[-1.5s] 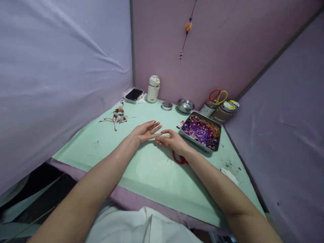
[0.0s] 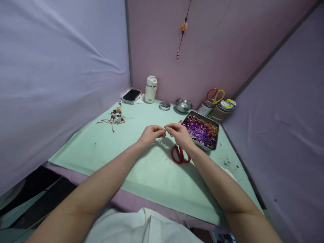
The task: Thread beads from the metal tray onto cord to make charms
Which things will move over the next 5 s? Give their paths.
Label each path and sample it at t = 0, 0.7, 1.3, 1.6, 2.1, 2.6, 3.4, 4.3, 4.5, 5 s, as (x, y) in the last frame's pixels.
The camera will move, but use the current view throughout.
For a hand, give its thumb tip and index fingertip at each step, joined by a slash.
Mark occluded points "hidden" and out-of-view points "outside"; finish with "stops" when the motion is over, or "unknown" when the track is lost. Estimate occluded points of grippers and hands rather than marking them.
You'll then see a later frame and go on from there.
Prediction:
small bead: hidden hidden hidden hidden hidden (184, 124) (170, 128) (168, 130) (168, 131) hidden
right hand: (166, 127)/(165, 128) (169, 125)/(169, 126) (195, 124)/(193, 126) (195, 133)/(193, 133) (193, 133)/(193, 132) (187, 127)/(184, 126) (171, 129)/(171, 127) (169, 131)/(170, 129) (170, 131)/(168, 127) (197, 128)/(195, 128)

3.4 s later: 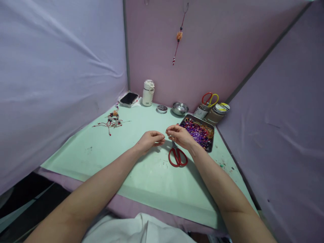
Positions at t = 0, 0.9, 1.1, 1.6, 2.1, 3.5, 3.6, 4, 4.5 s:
small bead: hidden hidden hidden hidden hidden (177, 128) (171, 129) (167, 131) (166, 130)
right hand: (168, 132)/(168, 130) (166, 134)/(167, 132) (167, 134)/(165, 130) (193, 131)/(191, 131) (193, 136)/(192, 136) (179, 128)/(178, 128) (173, 128)/(173, 128) (169, 130)/(169, 129) (168, 130)/(167, 129)

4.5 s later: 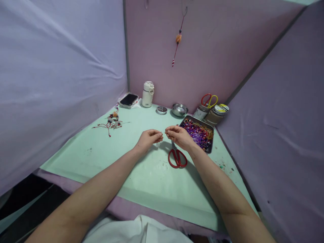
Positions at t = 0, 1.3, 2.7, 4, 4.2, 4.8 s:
left hand: (164, 134)/(163, 135) (164, 133)/(163, 135) (163, 133)/(165, 136) (160, 139)/(162, 137) stops
right hand: (167, 132)/(167, 130) (165, 133)/(164, 131) (165, 130)/(161, 130) (161, 136)/(161, 137) (163, 135)/(162, 135) (166, 135)/(165, 137)

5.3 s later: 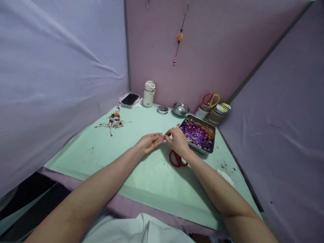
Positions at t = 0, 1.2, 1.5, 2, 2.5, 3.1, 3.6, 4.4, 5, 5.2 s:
thin clear cord with small beads: (164, 136) (163, 137) (163, 137) (164, 137) (165, 138) (166, 142) (167, 143) (164, 133) (161, 133) (161, 133)
left hand: (159, 136)/(162, 134) (161, 135)/(162, 134) (162, 136)/(164, 135) (163, 137)/(166, 137) (163, 138)/(166, 137) (166, 143)/(168, 143) (166, 143)/(169, 144) (154, 128)/(162, 130) (158, 133)/(161, 129) (157, 132)/(160, 129)
right hand: (167, 135)/(167, 138) (166, 136)/(165, 138) (164, 136)/(163, 137) (163, 137)/(163, 135) (162, 137)/(163, 136) (165, 140)/(165, 140) (166, 132)/(167, 133) (172, 125)/(174, 126) stops

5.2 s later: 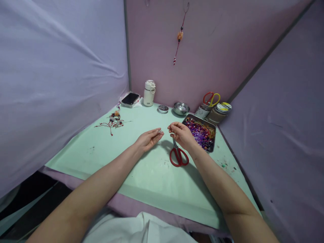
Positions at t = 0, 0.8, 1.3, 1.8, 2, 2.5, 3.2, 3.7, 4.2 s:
thin clear cord with small beads: (161, 132) (168, 140) (166, 138) (166, 136) (165, 136) (165, 136) (167, 139) (165, 136) (166, 136)
left hand: (158, 132)/(160, 128) (165, 140)/(168, 139) (163, 138)/(166, 136) (163, 137)/(166, 134) (162, 136)/(165, 133) (162, 136)/(166, 134) (167, 140)/(168, 136) (167, 137)/(166, 133) (167, 137)/(167, 133)
right hand: (171, 126)/(172, 126) (169, 130)/(168, 130) (168, 131)/(167, 130) (172, 131)/(170, 133) (173, 131)/(172, 133) (174, 135)/(173, 137) (174, 132)/(173, 135) (172, 137)/(171, 139) (173, 138)/(171, 141)

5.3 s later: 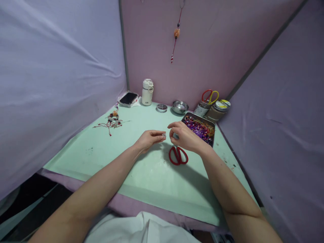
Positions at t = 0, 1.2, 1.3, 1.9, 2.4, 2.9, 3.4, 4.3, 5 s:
left hand: (165, 137)/(166, 133) (166, 137)/(166, 133) (166, 137)/(166, 133) (165, 134)/(162, 131) (165, 135)/(160, 134) (162, 131)/(159, 132) (155, 125)/(152, 127) (160, 132)/(158, 137) (163, 134)/(157, 139)
right hand: (173, 137)/(171, 140) (171, 136)/(169, 139) (169, 136)/(168, 138) (165, 134)/(165, 136) (165, 135)/(165, 136) (165, 133)/(168, 134) (173, 130)/(173, 133) (170, 127)/(170, 129) (169, 127)/(170, 131)

